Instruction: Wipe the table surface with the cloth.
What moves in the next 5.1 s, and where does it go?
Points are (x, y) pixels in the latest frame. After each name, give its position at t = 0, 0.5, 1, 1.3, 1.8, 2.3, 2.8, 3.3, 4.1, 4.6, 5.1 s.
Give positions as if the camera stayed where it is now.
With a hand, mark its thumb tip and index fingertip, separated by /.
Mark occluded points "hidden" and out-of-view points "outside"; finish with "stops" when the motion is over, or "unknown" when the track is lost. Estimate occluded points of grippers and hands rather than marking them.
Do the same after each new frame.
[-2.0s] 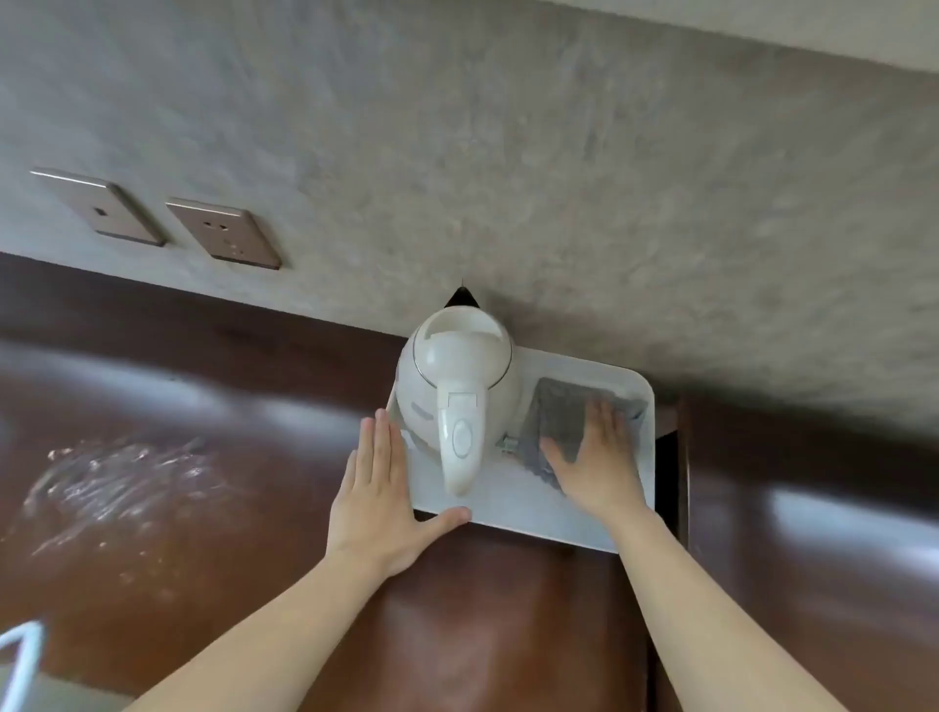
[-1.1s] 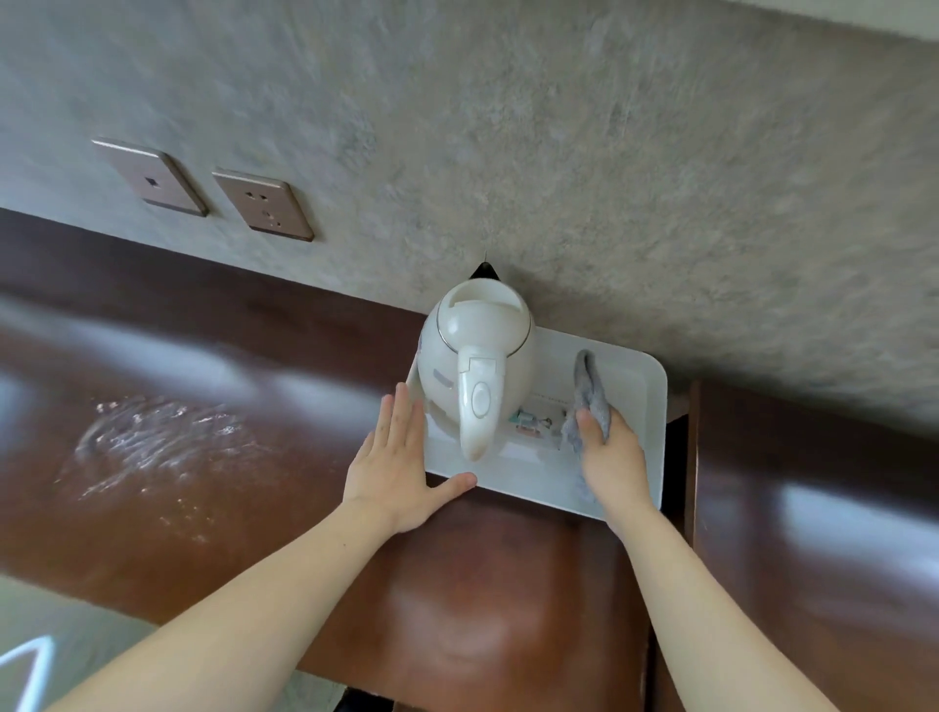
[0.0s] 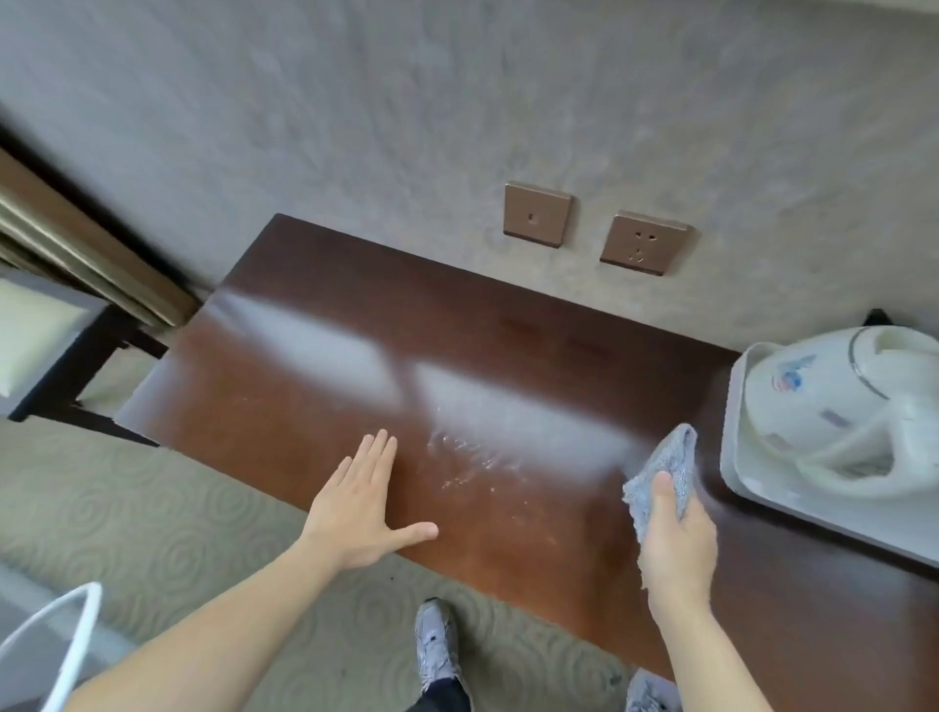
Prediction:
grey cleaning cloth: (662, 482) (619, 410) (568, 402) (566, 500) (552, 459) (566, 365) (543, 564) (564, 368) (550, 506) (534, 323) (601, 353)
left hand: (438, 521)/(388, 431) (437, 484)/(402, 415) stops
right hand: (666, 475)/(672, 463) (616, 407)/(638, 394) (552, 395)/(570, 365) (542, 506)/(573, 463) (521, 464)/(556, 426) (539, 369)/(570, 341) (509, 569)/(554, 535) (539, 370)/(569, 343) (523, 509)/(549, 477) (512, 325)/(536, 300) (583, 356)/(611, 333)

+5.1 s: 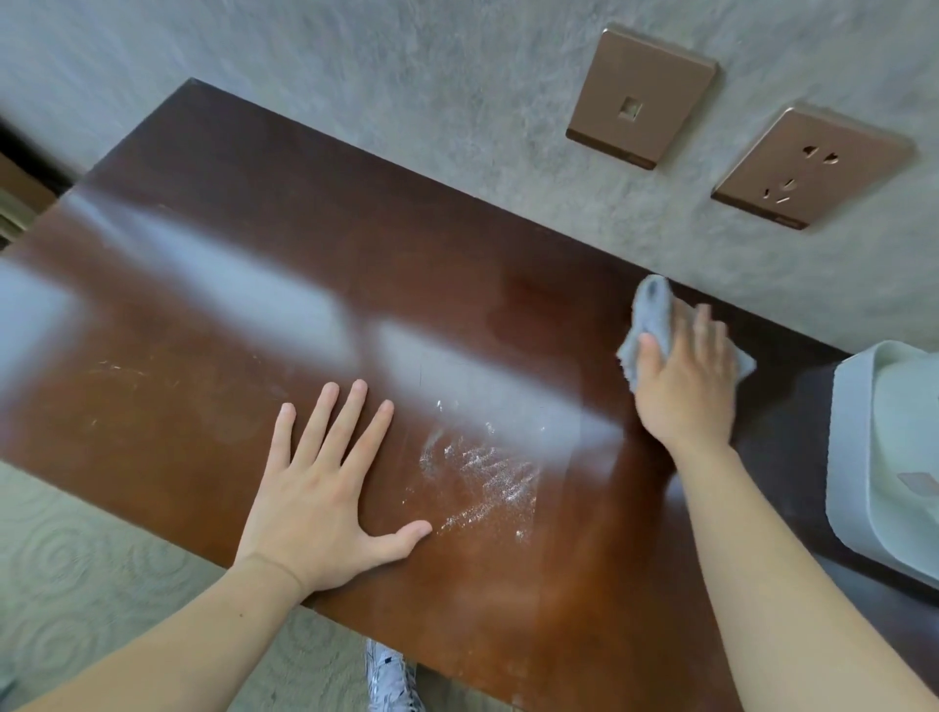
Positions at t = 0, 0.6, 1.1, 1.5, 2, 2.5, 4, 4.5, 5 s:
grey cleaning cloth: (675, 339) (463, 272) (649, 332) (549, 324) (641, 397) (563, 329) (506, 380) (473, 435) (528, 270)
left hand: (427, 526)/(385, 413) (428, 522)/(385, 409) (426, 524)/(385, 408) (426, 521)/(385, 409) (363, 465)/(339, 358) (373, 453)/(353, 357) stops
right hand: (650, 341)/(687, 312) (432, 278)/(448, 233) (622, 335)/(654, 304) (513, 323)/(553, 290) (611, 396)/(649, 363) (526, 331)/(562, 294) (471, 391)/(513, 343) (427, 441)/(482, 396) (495, 275)/(533, 242)

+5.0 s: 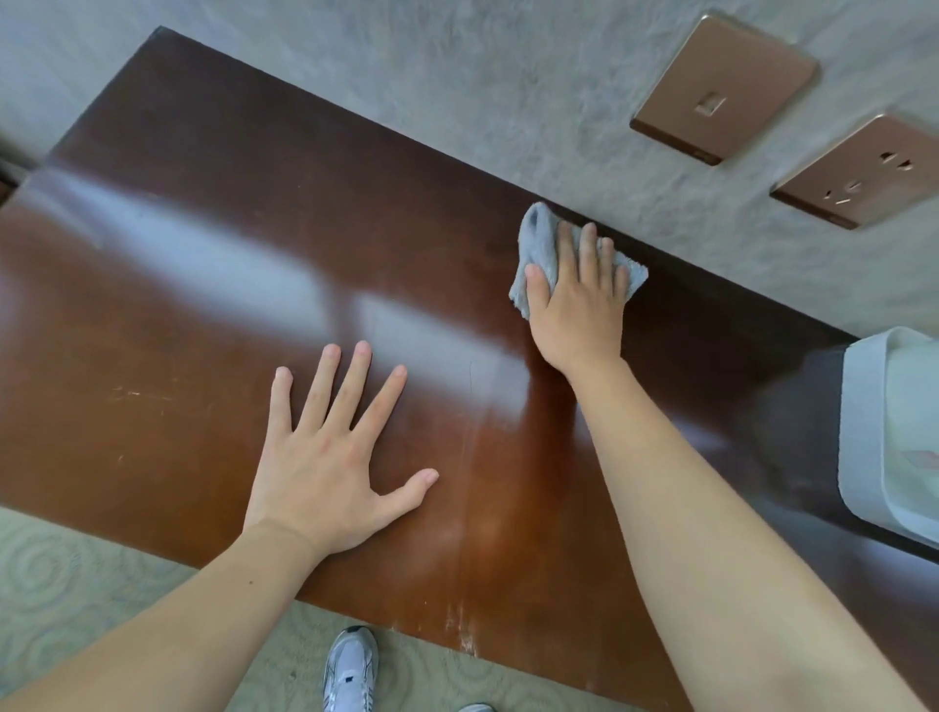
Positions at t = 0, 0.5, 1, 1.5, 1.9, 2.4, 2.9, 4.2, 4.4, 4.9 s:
grey cleaning cloth: (568, 263) (564, 414) (466, 216) (551, 407) (513, 318) (499, 363) (507, 492) (503, 243) (484, 259) (472, 283)
left hand: (427, 466)/(395, 369) (426, 468)/(395, 368) (425, 470)/(396, 372) (427, 468)/(395, 371) (425, 468)/(395, 370) (427, 466)/(393, 369) (429, 464)/(395, 366) (407, 432)/(355, 353) stops
right hand: (536, 269)/(571, 232) (538, 425)/(563, 372) (435, 231)/(459, 189) (526, 420)/(553, 375) (480, 328)/(497, 285) (469, 380)/(487, 327) (459, 505)/(508, 451) (466, 254)/(500, 216) (452, 275)/(478, 227) (438, 300)/(463, 254)

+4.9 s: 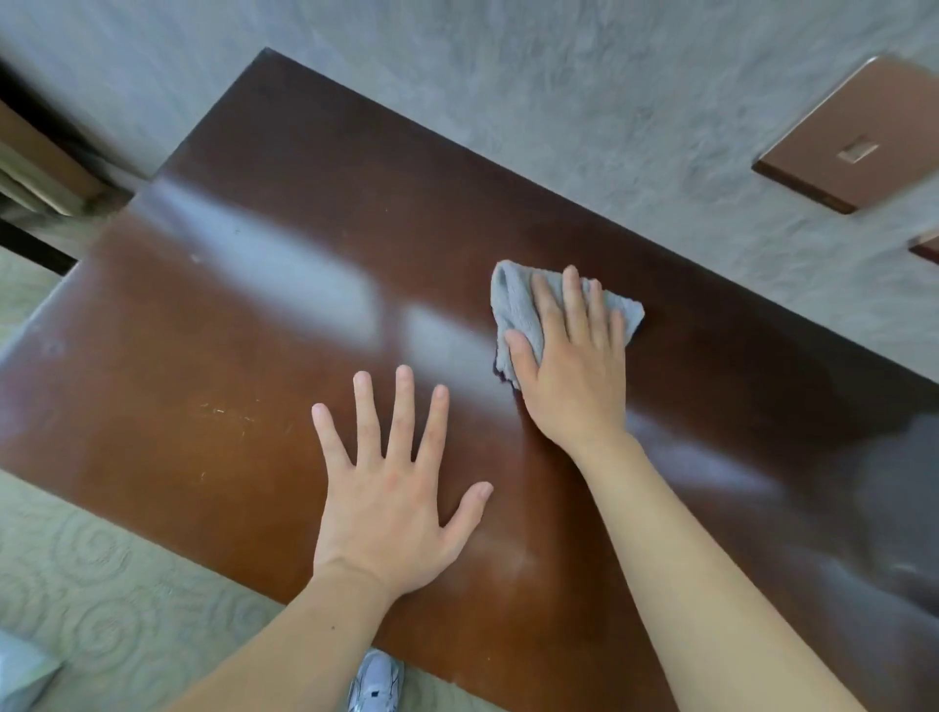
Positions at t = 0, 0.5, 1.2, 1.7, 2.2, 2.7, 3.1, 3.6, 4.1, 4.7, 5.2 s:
grey cleaning cloth: (553, 319) (568, 367) (561, 300) (534, 589) (546, 338) (694, 415) (627, 490) (868, 544) outside (872, 387) (886, 552)
left hand: (477, 477)/(430, 389) (474, 471)/(430, 389) (471, 467)/(431, 389) (447, 462)/(426, 392) (447, 461)/(423, 384) (446, 460)/(422, 389) (445, 464)/(425, 395) (547, 489)/(523, 427) (771, 539)/(744, 449) (745, 533)/(725, 448) (750, 534)/(723, 446)
right hand: (518, 335)/(544, 287) (530, 388)/(560, 340) (523, 315)/(559, 272) (479, 605)/(531, 543) (506, 349)/(541, 301) (659, 418)/(704, 385) (586, 504)/(628, 452) (840, 544)/(881, 513) outside (835, 392)/(865, 364) (852, 552)/(886, 527)

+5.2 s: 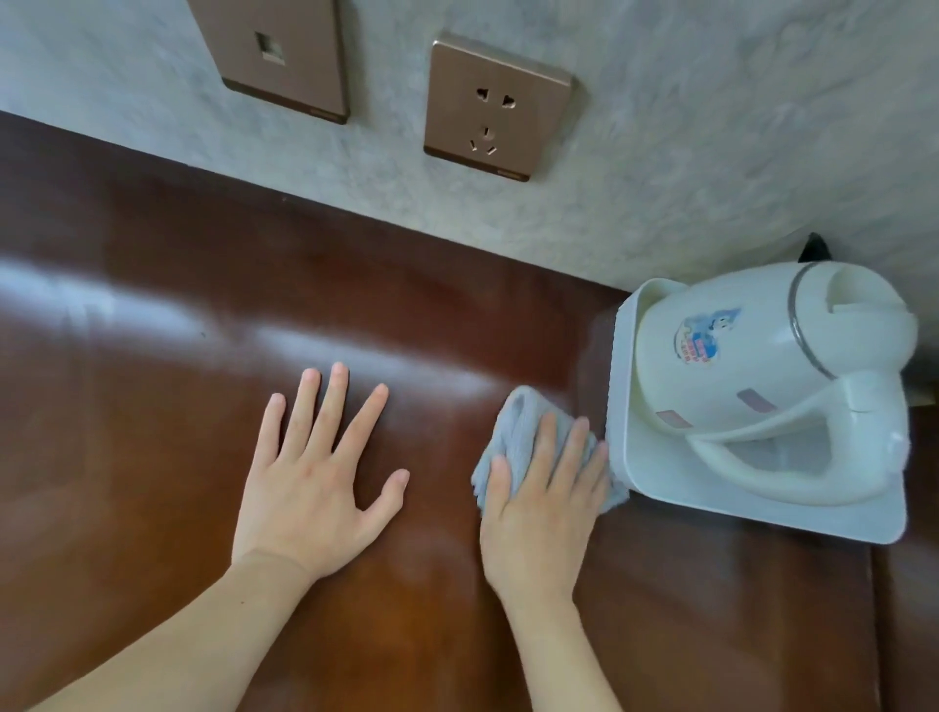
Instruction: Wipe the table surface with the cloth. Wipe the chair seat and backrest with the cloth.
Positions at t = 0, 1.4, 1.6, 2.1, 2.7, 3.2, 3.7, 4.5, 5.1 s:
grey cleaning cloth: (540, 451) (522, 535) (514, 344) (492, 644) outside hidden hidden hidden outside
left hand: (395, 468)/(371, 388) (397, 464)/(374, 387) (396, 466)/(375, 388) (394, 483)/(370, 399) outside/(249, 684) unknown
right hand: (503, 459)/(549, 427) (486, 545)/(522, 488) (483, 358)/(512, 316) (449, 665)/(503, 599) outside unknown

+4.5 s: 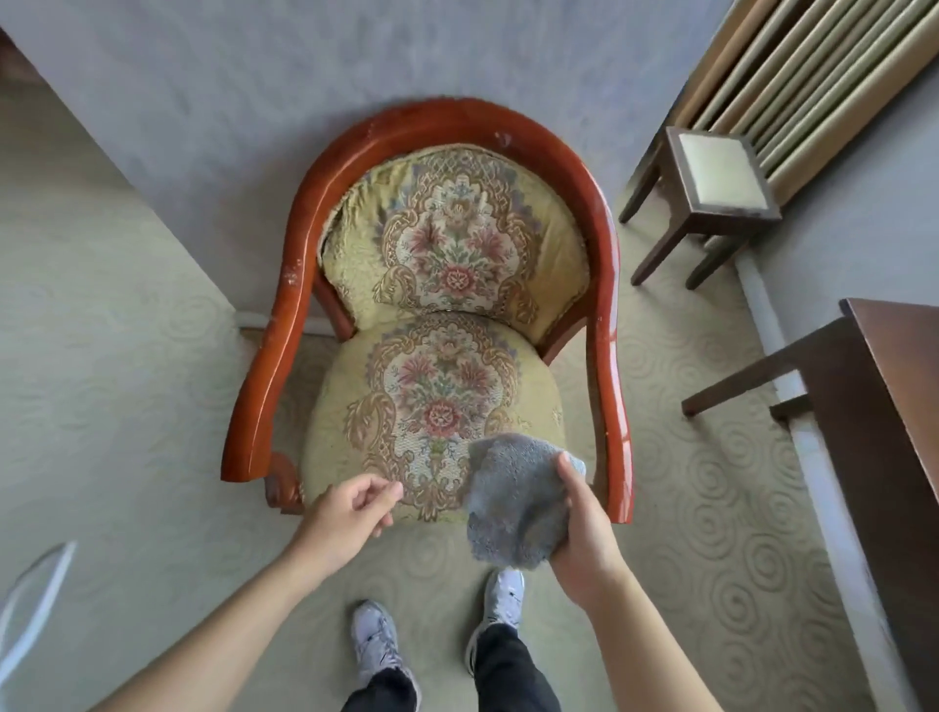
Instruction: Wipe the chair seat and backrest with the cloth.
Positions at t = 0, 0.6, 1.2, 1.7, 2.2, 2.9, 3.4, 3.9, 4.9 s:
grey cleaning cloth: (518, 499) (551, 382) (493, 379) (449, 368) (469, 372) (486, 387) (470, 346) (463, 456) (464, 439)
left hand: (396, 489)/(396, 509) (413, 408)/(377, 386) (418, 413)/(386, 386) (419, 417)/(387, 385) (418, 415)/(386, 384) (417, 417)/(386, 384) (414, 418)/(385, 384) (412, 416)/(386, 385) (400, 423)/(385, 393)
right hand: (557, 454)/(520, 458) (557, 378)/(544, 394) (475, 388)/(479, 370) (440, 392)/(438, 370) (447, 381)/(446, 363) (476, 411)/(475, 388) (448, 356)/(451, 335) (445, 493)/(442, 458) (454, 470)/(447, 444)

